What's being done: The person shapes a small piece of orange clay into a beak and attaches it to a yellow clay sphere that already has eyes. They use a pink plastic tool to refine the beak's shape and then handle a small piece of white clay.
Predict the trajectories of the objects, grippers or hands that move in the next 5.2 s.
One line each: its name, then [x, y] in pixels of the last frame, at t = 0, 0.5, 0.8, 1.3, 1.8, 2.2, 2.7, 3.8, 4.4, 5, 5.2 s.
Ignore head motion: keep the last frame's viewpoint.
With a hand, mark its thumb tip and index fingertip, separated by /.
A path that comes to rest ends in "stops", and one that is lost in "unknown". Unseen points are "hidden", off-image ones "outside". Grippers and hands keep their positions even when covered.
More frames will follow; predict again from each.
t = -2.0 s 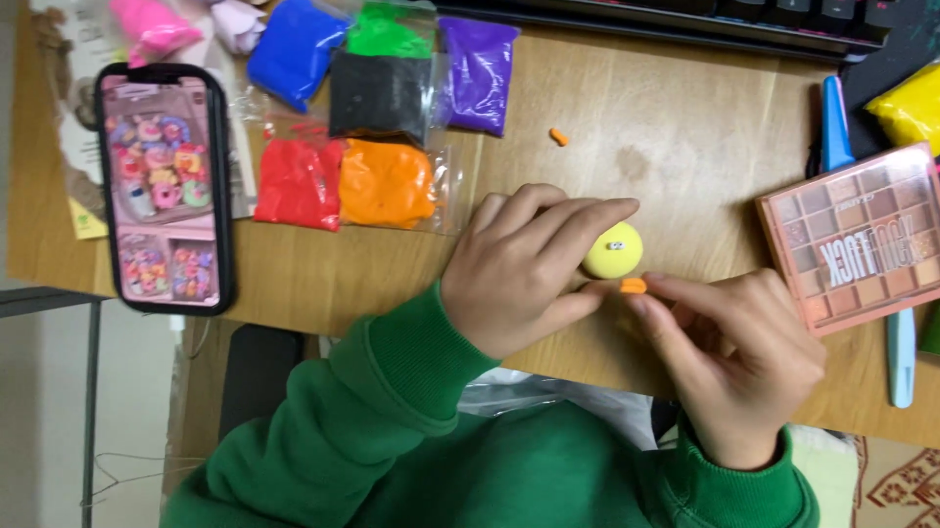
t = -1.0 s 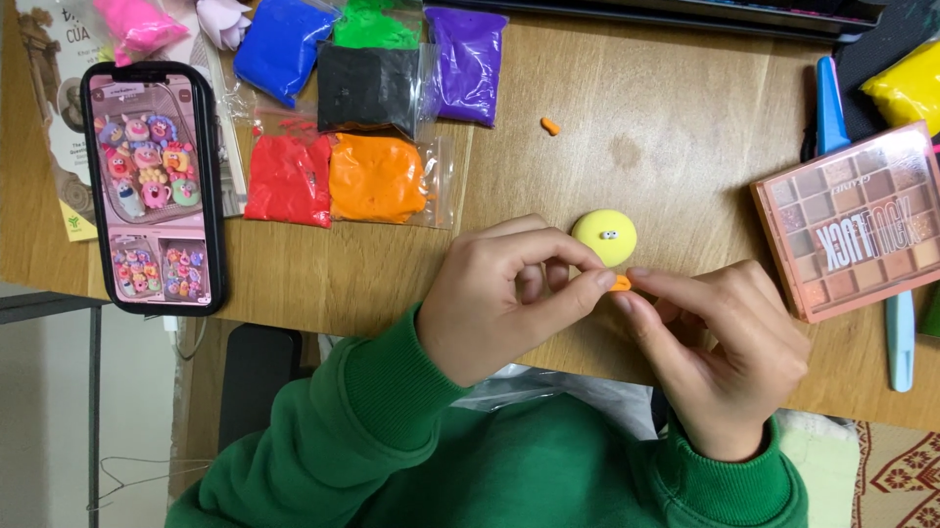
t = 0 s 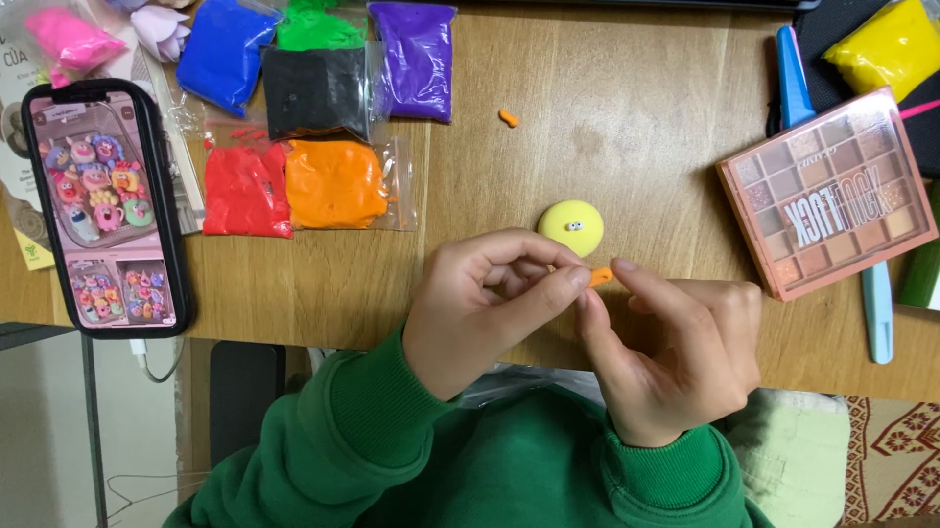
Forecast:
yellow clay sphere with eyes: [570, 229] [570, 229] [571, 226] [534, 220] [528, 257] [524, 267] [522, 259] [525, 260] [526, 260] [532, 256] [531, 254]
orange clay beak: [599, 276] [585, 251] [578, 243] [556, 264] [542, 321] [535, 324] [526, 309] [538, 283] stops
left hand: [582, 279]/[587, 273] [550, 267]/[598, 162] [571, 237]/[599, 168] [536, 255]/[508, 149] [535, 314]/[493, 215] [525, 320]/[494, 228] [526, 309]/[492, 227] [527, 295]/[504, 246] [521, 300]/[502, 246] [528, 299]/[515, 234] [527, 301]/[515, 233]
right hand: [588, 278]/[625, 267] [574, 256]/[605, 242] [570, 249]/[601, 235] [546, 268]/[572, 255] [535, 319]/[561, 310] [527, 328]/[557, 310] [515, 314]/[548, 297] [532, 283]/[561, 275] [532, 282]/[565, 275] stops

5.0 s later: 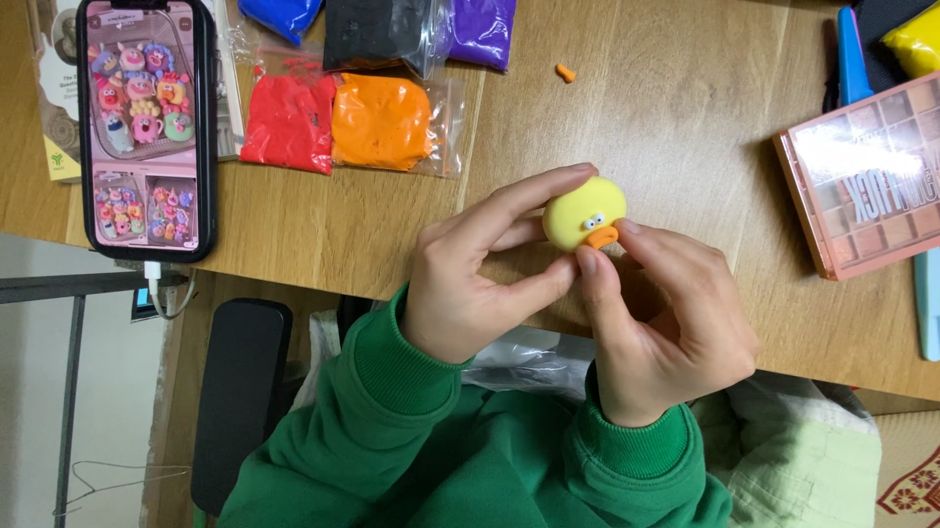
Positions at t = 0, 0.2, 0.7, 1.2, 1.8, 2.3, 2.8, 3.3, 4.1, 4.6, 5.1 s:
right hand: [596, 237]/[628, 232] [593, 240]/[630, 232] [595, 240]/[627, 231] [593, 244]/[627, 231] [593, 242]/[627, 229] [593, 242]/[626, 229] [592, 242]/[626, 229] [590, 243]/[627, 232] [589, 244]/[633, 226] [625, 250]/[629, 191] [611, 252]/[627, 201]

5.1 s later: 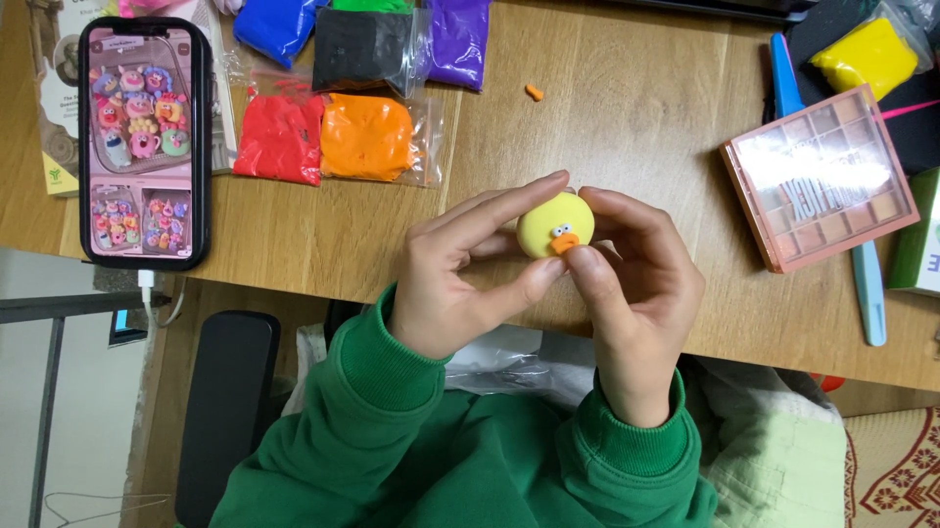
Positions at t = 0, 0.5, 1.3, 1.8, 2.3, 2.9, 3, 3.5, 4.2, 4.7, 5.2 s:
yellow clay sphere with eyes: [555, 224] [555, 224] [556, 226] [556, 228] [575, 236] [581, 232] [581, 227] [585, 228] [599, 248] [577, 224] [568, 229]
orange clay beak: [564, 243] [562, 243] [565, 245] [563, 247] [580, 248] [587, 249] [586, 244] [593, 250] [604, 275] [576, 242] [571, 242]
left hand: [558, 262]/[558, 187] [557, 260]/[560, 188] [558, 256]/[563, 190] [559, 260]/[564, 194] [567, 261]/[575, 189] [578, 265]/[578, 195] [577, 257]/[576, 192] [580, 267]/[576, 196] [596, 286]/[598, 226] [572, 252]/[572, 201] [572, 254]/[566, 209]
right hand: [577, 246]/[591, 201] [578, 249]/[595, 201] [584, 240]/[592, 202] [587, 237]/[591, 201] [613, 273]/[616, 240] [641, 276]/[632, 247] [626, 300]/[622, 260] [595, 329]/[617, 253] [632, 308]/[632, 273] [860, 299]/[889, 287] outside

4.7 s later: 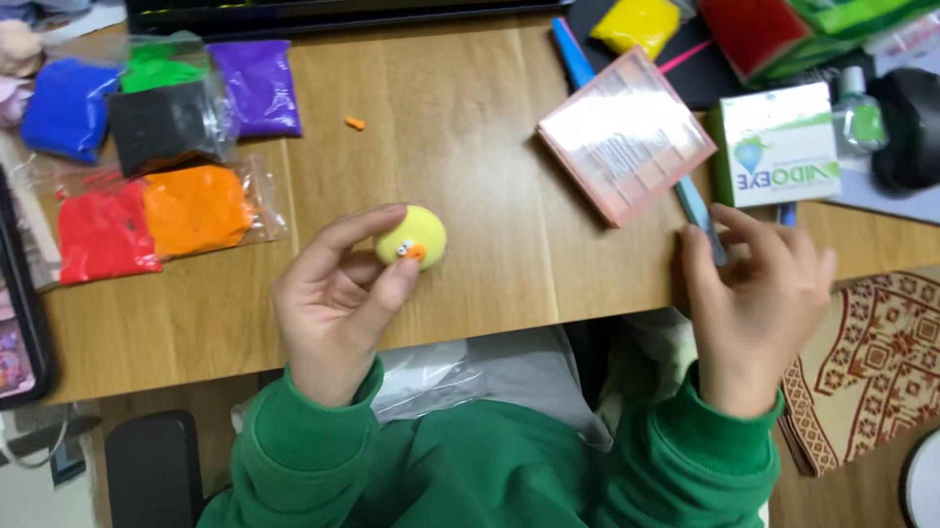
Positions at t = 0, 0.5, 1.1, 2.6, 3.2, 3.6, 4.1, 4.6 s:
orange clay beak: [416, 254] [414, 255] [411, 257] [418, 241] stops
pink plastic sculpting tool: [679, 60] [679, 60] hidden [501, 287] [495, 283] [494, 287] [496, 290] [577, 242]
left hand: [414, 265]/[400, 218] [420, 265]/[400, 226] [420, 268]/[404, 224] [435, 267]/[410, 200] [436, 260]/[411, 196] [436, 262]/[411, 196] [436, 260]/[408, 195] [435, 263]/[403, 198]
right hand: [697, 227]/[714, 210] [724, 97]/[710, 84] [689, 82]/[701, 46] [478, 265]/[514, 273] [473, 263]/[503, 267] [469, 267]/[502, 270] [472, 270]/[501, 271] [539, 269]/[556, 248]

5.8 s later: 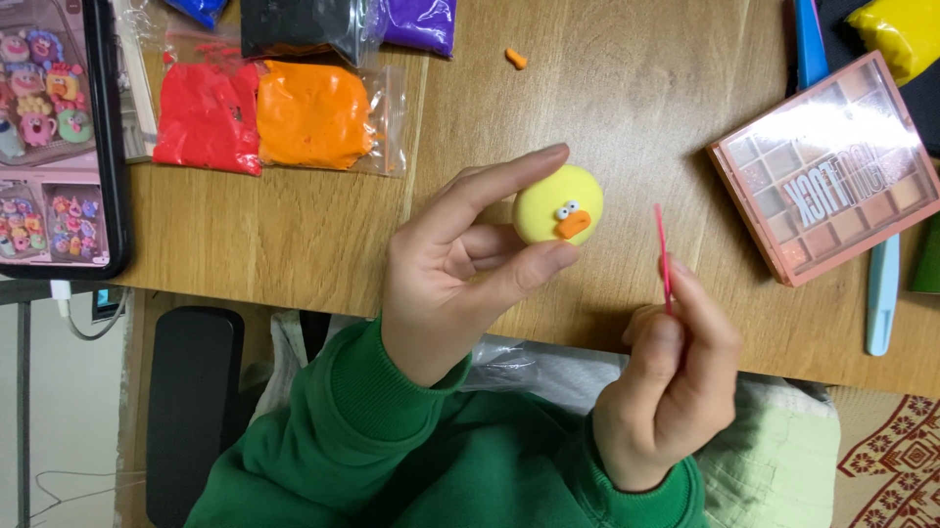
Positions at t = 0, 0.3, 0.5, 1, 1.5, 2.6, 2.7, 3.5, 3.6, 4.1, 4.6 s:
yellow clay sphere with eyes: [558, 205] [561, 209] [562, 205] [562, 207] [565, 217] [571, 214] [568, 208] [576, 205] [579, 206] [572, 213] [569, 213]
orange clay beak: [574, 223] [583, 227] [582, 229] [583, 230] [585, 226] [584, 225] [583, 226] [589, 231] [592, 233] [578, 243] [575, 242]
pink plastic sculpting tool: [667, 293] [670, 302] [658, 298] [634, 298] [682, 309] [660, 317] [658, 314] [658, 290] [659, 291] [633, 292] [630, 292]
left hand: [569, 253]/[555, 164] [583, 264]/[558, 167] [583, 264]/[563, 171] [585, 264]/[561, 178] [590, 282]/[548, 179] [584, 263]/[559, 175] [585, 260]/[557, 172] [586, 254]/[578, 176] [587, 250]/[585, 176] [595, 258]/[586, 187] [588, 252]/[581, 190]
right hand: [675, 317]/[681, 273] [669, 299]/[674, 263] [666, 304]/[672, 268] [638, 307]/[651, 273] [690, 320]/[706, 282] [672, 327]/[680, 294] [673, 322]/[680, 291] [671, 314]/[679, 280] [675, 313]/[682, 279] [655, 316]/[661, 286] [651, 317]/[655, 287]

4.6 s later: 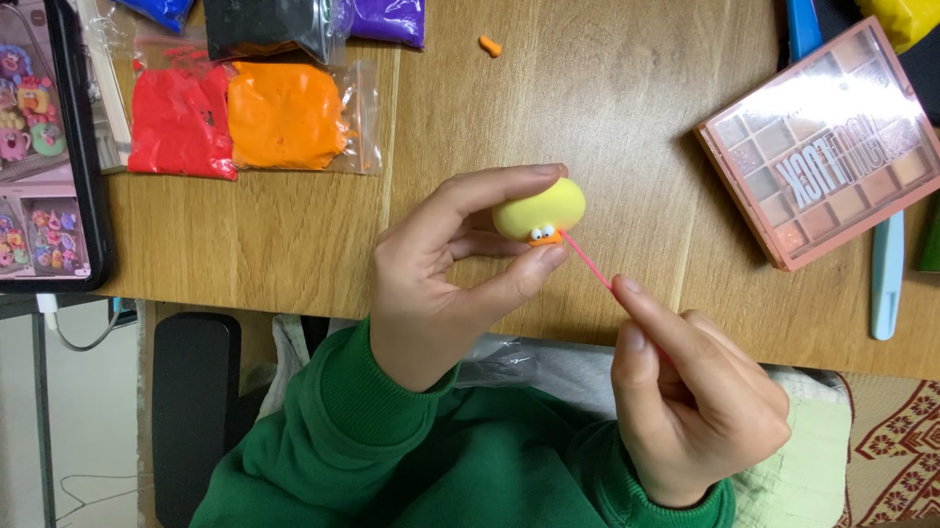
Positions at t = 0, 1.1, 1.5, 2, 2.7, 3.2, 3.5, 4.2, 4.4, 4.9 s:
yellow clay sphere with eyes: [539, 210] [520, 208] [526, 206] [527, 211] [549, 228] [549, 192] [605, 128] [573, 188] stops
orange clay beak: [546, 239] [534, 231] [537, 230] [539, 232] [562, 246] [551, 214] [607, 145] [577, 191] stops
pink plastic sculpting tool: [611, 287] [597, 305] [600, 302] [606, 289] [616, 290] [829, 257] outside outside stops
left hand: [561, 250]/[550, 185] [550, 253]/[494, 184] [550, 250]/[526, 183] [549, 250]/[534, 189] [561, 248]/[582, 210] [556, 225]/[598, 156] [599, 184]/[658, 95] [563, 240]/[591, 138] [563, 235]/[567, 138] [566, 216]/[569, 147]
right hand: [633, 314]/[637, 281] [607, 321]/[604, 288] [611, 318]/[608, 285] [626, 318]/[623, 284] [640, 312]/[637, 287] [863, 309]/[870, 266] outside [797, 168]/[848, 109] [599, 248]/[637, 183] [521, 273]/[590, 197]

